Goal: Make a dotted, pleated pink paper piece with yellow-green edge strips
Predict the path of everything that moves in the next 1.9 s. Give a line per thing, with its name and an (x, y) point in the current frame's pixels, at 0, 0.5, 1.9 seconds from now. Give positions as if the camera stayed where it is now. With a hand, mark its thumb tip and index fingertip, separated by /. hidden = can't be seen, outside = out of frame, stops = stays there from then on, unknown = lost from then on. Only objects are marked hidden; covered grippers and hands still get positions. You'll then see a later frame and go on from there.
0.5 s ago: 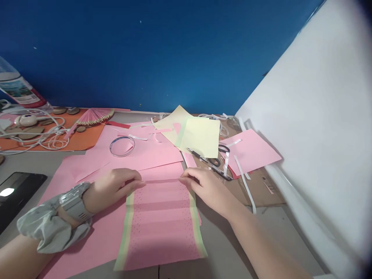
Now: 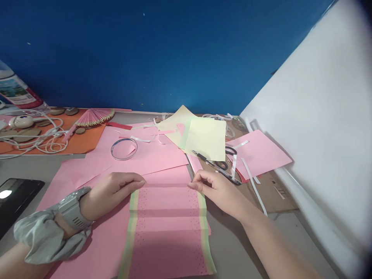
dotted pink paper with yellow-green edge strips: (167, 226) (170, 228) (161, 217)
left hand: (142, 183)/(141, 190) (143, 184)/(142, 191) (139, 175)/(141, 177)
right hand: (190, 181)/(202, 191) (192, 182)/(202, 192) (190, 180)/(193, 184)

